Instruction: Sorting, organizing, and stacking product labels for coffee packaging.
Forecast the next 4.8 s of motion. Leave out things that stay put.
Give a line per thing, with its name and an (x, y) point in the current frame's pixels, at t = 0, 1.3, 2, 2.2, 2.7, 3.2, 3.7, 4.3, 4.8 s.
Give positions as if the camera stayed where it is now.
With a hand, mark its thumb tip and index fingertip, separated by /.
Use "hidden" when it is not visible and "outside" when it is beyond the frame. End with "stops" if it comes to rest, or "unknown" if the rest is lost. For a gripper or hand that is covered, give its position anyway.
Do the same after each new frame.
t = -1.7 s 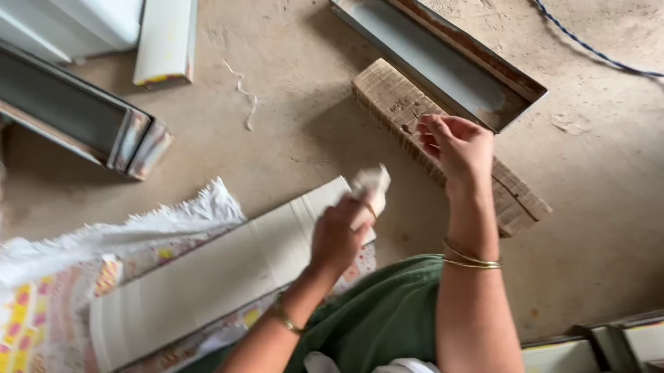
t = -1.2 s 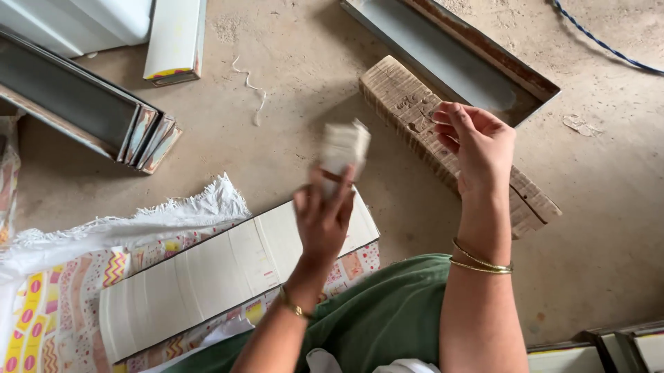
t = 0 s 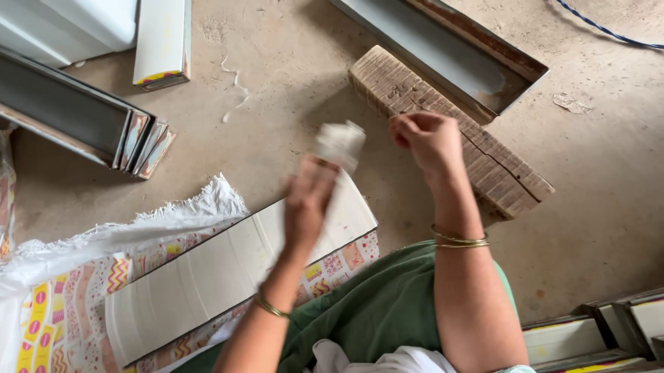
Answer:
rubber-banded white paper bundle: (336, 153) (250, 180) (250, 180) (250, 180) (180, 200) outside outside (164, 279) (152, 297)
metal tray packed with labels: (239, 269) (242, 262) (272, 249) (274, 259) (236, 293) (241, 275) stops
left hand: (329, 185)/(333, 158) (332, 200)/(311, 162) (144, 291)/(143, 297) (148, 239)/(155, 237) (195, 196)/(187, 194) outside (4, 349)/outside (165, 282)/(144, 261) (179, 305)/(156, 291)
right hand: (395, 118)/(391, 120) (351, 188)/(363, 188) (380, 186)/(395, 181) (389, 181)/(404, 174) (353, 215)/(374, 193) (318, 273)/(338, 260) (357, 282)/(335, 271) (413, 157)/(415, 159) (401, 157)/(407, 160)

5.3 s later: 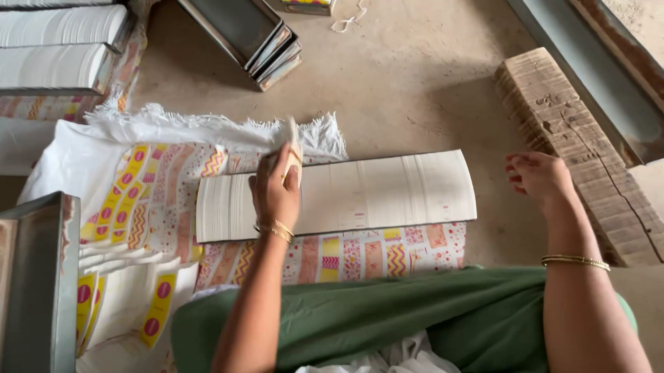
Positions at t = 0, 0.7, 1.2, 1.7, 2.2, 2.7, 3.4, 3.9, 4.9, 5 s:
rubber-banded white paper bundle: (293, 153) (371, 152) (435, 155) (492, 182) (507, 109) (424, 106) (417, 108) (417, 108) (418, 88) (422, 77)
metal tray packed with labels: (336, 197) (336, 197) (336, 197) (336, 197) (336, 197) (336, 197) (351, 204) (343, 173) (344, 223) (342, 222)
left hand: (301, 178)/(294, 151) (374, 188)/(375, 163) (433, 174)/(440, 151) (471, 204)/(490, 183) (491, 153)/(506, 121) (414, 137)/(430, 107) (220, 206)/(204, 216) (194, 204)/(183, 202) (225, 229)/(208, 242) (224, 229)/(206, 241)
right hand: (515, 159)/(508, 162) (509, 150)/(503, 154) (534, 141)/(523, 142) (585, 120)/(566, 117) (573, 128)/(559, 126) (499, 146)/(493, 152) (464, 186)/(487, 179) (497, 163)/(521, 143) (400, 110)/(440, 86) (413, 84)/(452, 69)

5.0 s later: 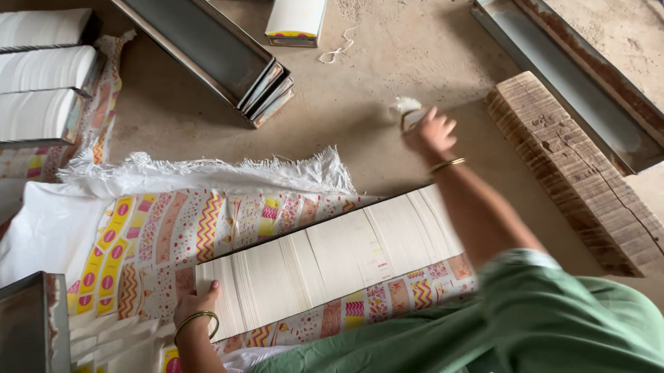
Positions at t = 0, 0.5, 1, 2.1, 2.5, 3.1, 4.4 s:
rubber-banded white paper bundle: (411, 119) (536, 229) (420, 218) (353, 298) (300, 251) (291, 227) (492, 284)
metal tray packed with labels: (340, 261) (343, 252) (347, 276) (347, 276) (347, 276) (347, 276) (323, 243)
left hand: (217, 283)/(198, 296) (223, 273)/(194, 297) (377, 285)/(343, 255) (348, 319)/(328, 284) (317, 284)/(310, 257) (320, 271)/(294, 253) (219, 318)/(207, 343)
right hand: (401, 124)/(437, 109) (518, 221)/(563, 194) (417, 242)/(428, 233) (369, 294)/(365, 263) (483, 226)/(470, 211) (517, 219)/(504, 209) (417, 156)/(427, 148)

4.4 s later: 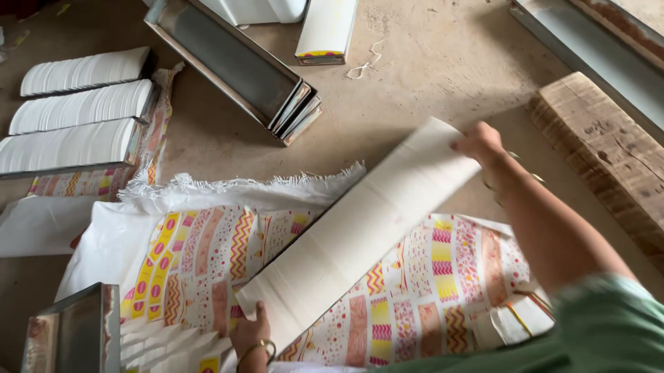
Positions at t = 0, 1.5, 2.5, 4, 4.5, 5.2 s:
metal tray packed with labels: (355, 233) outside (384, 17) (387, 33) stops
empty rusty metal tray: (597, 52) (597, 52) hidden hidden hidden (374, 218)
left hand: (260, 302)/(250, 325) (379, 95)/(361, 103) (395, 105)/(382, 84) (290, 322)/(287, 322) (402, 252)/(425, 227) (354, 254)/(357, 261)
right hand: (451, 147)/(462, 138) (402, 106)/(410, 89) (420, 51)/(419, 47) unknown

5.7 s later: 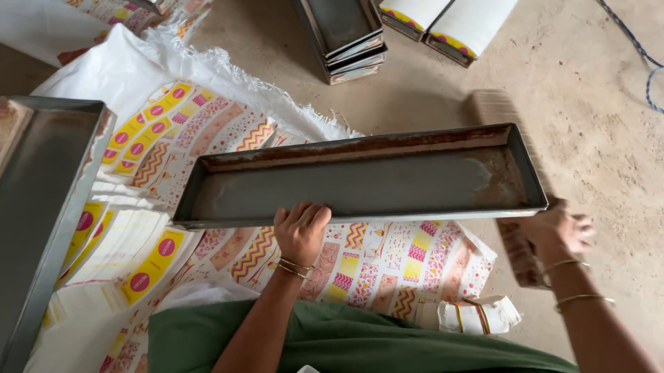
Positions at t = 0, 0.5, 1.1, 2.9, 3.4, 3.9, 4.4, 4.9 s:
rubber-banded white paper bundle: (472, 316) (472, 316) (493, 318) outside stops
empty rusty metal tray: (363, 178) (345, 184) (338, 210) (379, 174) stops
wooden block: (516, 186) (394, 203) outside stops
empty grey metal tray: (41, 223) (41, 223) (41, 223) (41, 223) (39, 326) outside outside outside
left hand: (321, 207)/(323, 215) (332, 221)/(329, 217) (272, 265)/(268, 254) outside (35, 322)/(22, 322) outside outside outside
right hand: (509, 224)/(564, 211) (391, 232)/(454, 219) (529, 323)/(508, 284) (351, 290)/(356, 286) (341, 270)/(337, 264) (225, 294)/(211, 280) (107, 341)/(110, 320) (83, 346)/(107, 309)

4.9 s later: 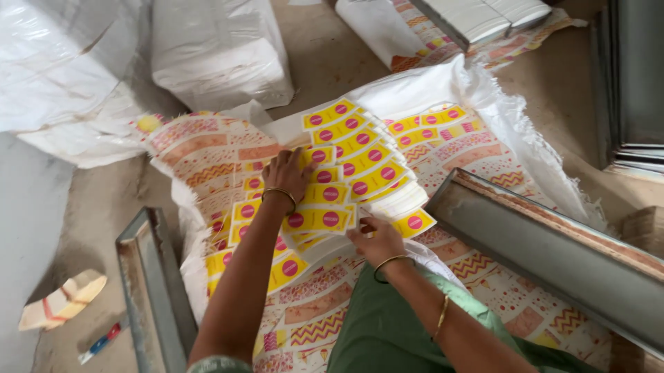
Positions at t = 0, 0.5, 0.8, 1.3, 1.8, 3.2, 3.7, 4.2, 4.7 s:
handful of yellow and pink labels: (316, 207) (320, 202) (318, 202) (345, 229) (344, 238) outside outside outside outside
left hand: (312, 164)/(299, 148) (307, 162)/(301, 150) (307, 160)/(302, 150) (322, 177)/(311, 176) (314, 215)/(292, 195) outside/(400, 372) (373, 359)/(368, 334) (463, 354)/(458, 316) (460, 350)/(449, 328)
right hand: (350, 234)/(362, 221) (330, 233)/(357, 207) (318, 226)/(341, 200) (368, 228)/(372, 215) (358, 236)/(363, 225) outside/(455, 372) (480, 372)/(475, 346) (469, 367)/(464, 341) (476, 364)/(468, 346)

